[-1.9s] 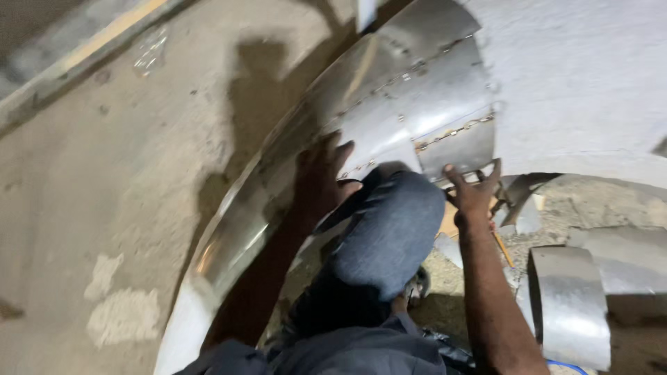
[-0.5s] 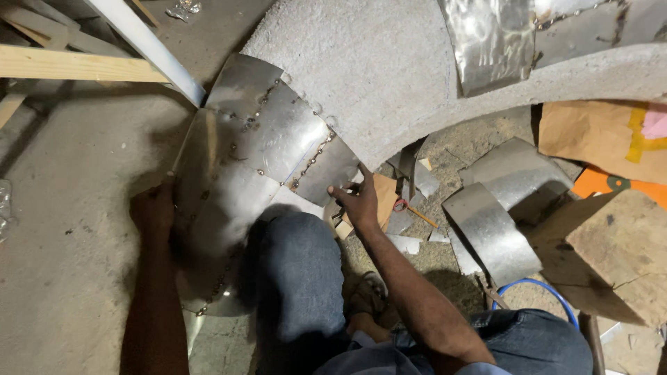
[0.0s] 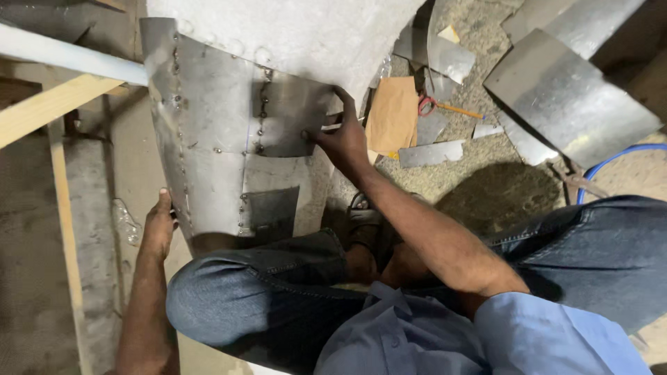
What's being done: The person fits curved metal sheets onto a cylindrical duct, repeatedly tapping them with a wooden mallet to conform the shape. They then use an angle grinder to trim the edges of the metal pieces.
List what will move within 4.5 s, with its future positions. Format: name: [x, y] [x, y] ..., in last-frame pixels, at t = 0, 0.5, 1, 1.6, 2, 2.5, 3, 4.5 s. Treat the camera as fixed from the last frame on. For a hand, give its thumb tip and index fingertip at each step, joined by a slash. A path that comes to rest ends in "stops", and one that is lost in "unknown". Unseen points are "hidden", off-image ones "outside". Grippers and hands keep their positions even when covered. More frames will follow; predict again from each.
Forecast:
curved rectangular metal sheet: [568, 99] [568, 99] [568, 99] [568, 99] [552, 77] [542, 28] outside outside
left hand: [164, 188]/[179, 194] [171, 203]/[170, 196] [185, 197]/[153, 185] [266, 178]/[245, 136] [304, 199]/[297, 164] [270, 178]/[260, 153] [136, 22]/[127, 0] outside
right hand: [305, 136]/[338, 87] [303, 136]/[334, 88] [306, 131]/[336, 83] [340, 133]/[363, 91] [566, 61]/[612, 11] [575, 16]/[588, 21] outside [335, 42]/[363, 14]

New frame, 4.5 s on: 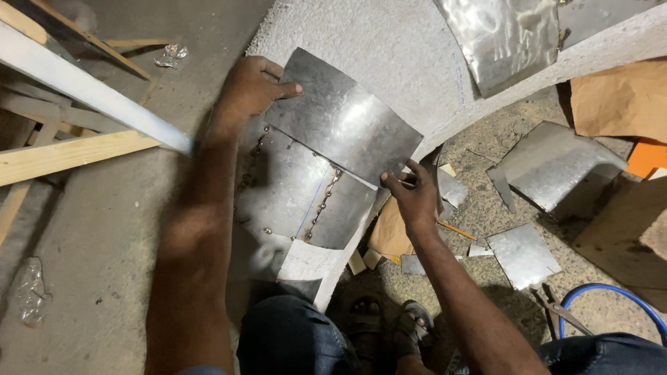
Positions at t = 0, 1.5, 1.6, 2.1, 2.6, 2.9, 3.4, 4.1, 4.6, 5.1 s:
left hand: [301, 92]/[281, 74] [294, 93]/[283, 85] [293, 92]/[284, 83] [293, 92]/[284, 82] [292, 94]/[283, 84] [291, 94]/[283, 88] [287, 95]/[281, 89] [288, 92]/[280, 90] [290, 93]/[284, 91] [284, 95]/[278, 92]

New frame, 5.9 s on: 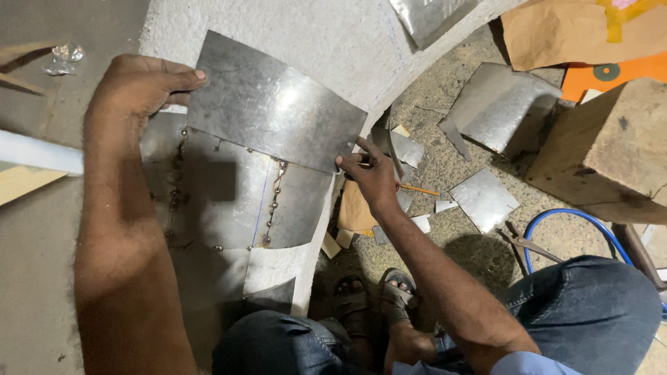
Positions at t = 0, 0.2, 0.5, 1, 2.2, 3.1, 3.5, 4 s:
curved rectangular metal sheet: [276, 104] [276, 104] [276, 103] [279, 96] [279, 99] [287, 86] [287, 86] [328, 82]
left hand: [201, 75]/[192, 74] [200, 80]/[190, 80] [199, 77]/[192, 76] [203, 67]/[199, 68] [204, 66]/[199, 69] [218, 60]/[206, 61] [217, 60]/[202, 60] outside/[257, 23]
right hand: [339, 160]/[353, 139] [339, 162]/[351, 141] [338, 161]/[350, 139] [341, 154]/[355, 133] [344, 156]/[359, 135] [352, 147]/[361, 129] [353, 148]/[363, 129] [400, 175]/[416, 146]

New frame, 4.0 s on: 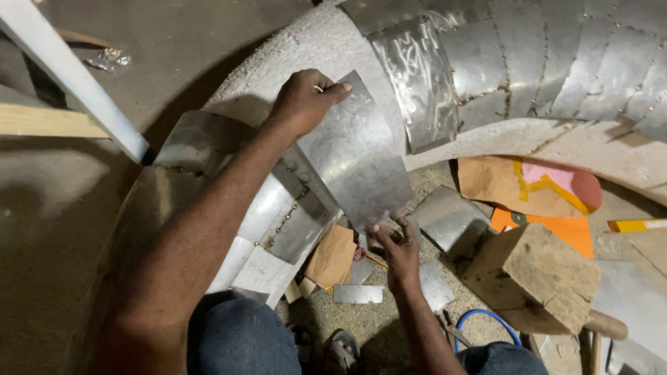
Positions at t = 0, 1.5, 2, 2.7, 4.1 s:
curved rectangular metal sheet: [354, 151] [321, 157] [311, 164] [310, 155] [307, 157]
left hand: [351, 90]/[332, 103] [262, 145]/[247, 122] [277, 158]/[257, 120] [260, 124]/[257, 122] [253, 129]/[247, 128]
right hand: [378, 232]/[392, 217] [339, 196]/[331, 196] [347, 207]/[354, 209] [335, 204]/[348, 200] [332, 206]/[347, 200]

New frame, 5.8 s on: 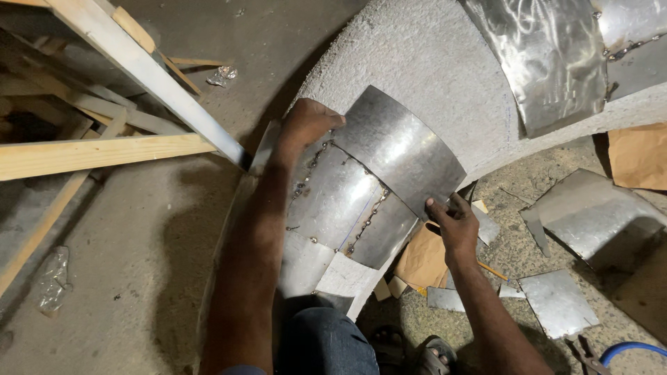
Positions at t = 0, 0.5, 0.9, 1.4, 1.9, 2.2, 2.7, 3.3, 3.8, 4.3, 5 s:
curved rectangular metal sheet: [398, 149] [396, 150] [396, 153] [444, 137] [579, 251] outside outside [490, 178] [401, 147] [397, 147] [393, 148]
left hand: [340, 123]/[335, 123] [339, 126]/[332, 127] [336, 129]/[330, 130] [404, 101]/[400, 103] [578, 212]/[567, 214] outside outside/[580, 369] [393, 106]/[382, 127] [365, 110]/[354, 99] [364, 116]/[350, 104] [360, 115]/[348, 108]
right hand: [431, 203]/[449, 195] [428, 208]/[450, 198] [427, 208]/[451, 196] [465, 217]/[484, 203] [571, 349]/[600, 329] outside outside/[615, 367] [635, 220]/[595, 202] [446, 194]/[456, 189] [438, 192]/[456, 181] [425, 201]/[449, 196]

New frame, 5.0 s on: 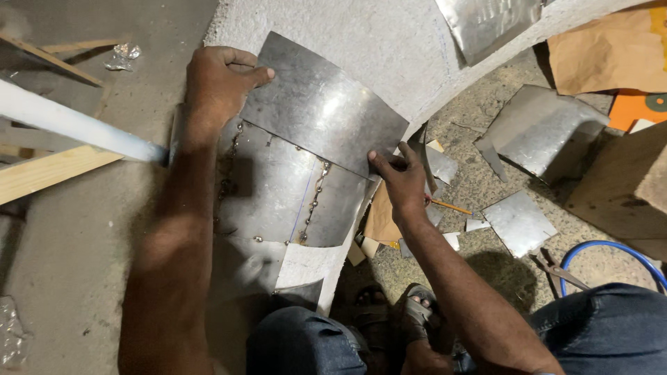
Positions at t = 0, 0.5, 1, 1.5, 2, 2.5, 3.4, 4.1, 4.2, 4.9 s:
curved rectangular metal sheet: [323, 104] [324, 106] [324, 104] [322, 111] [319, 117] [320, 118] [453, 187] [618, 196] [608, 200] [623, 194]
left hand: [271, 73]/[256, 66] [261, 73]/[255, 69] [262, 73]/[257, 70] [250, 83]/[244, 77] [245, 82]/[239, 82] [242, 84]/[238, 82] unknown
right hand: [372, 156]/[398, 143] [370, 157]/[397, 145] [371, 155]/[399, 144] [376, 167]/[391, 146] [372, 170]/[391, 150] [373, 170]/[393, 149] [542, 232]/[562, 193] outside outside outside

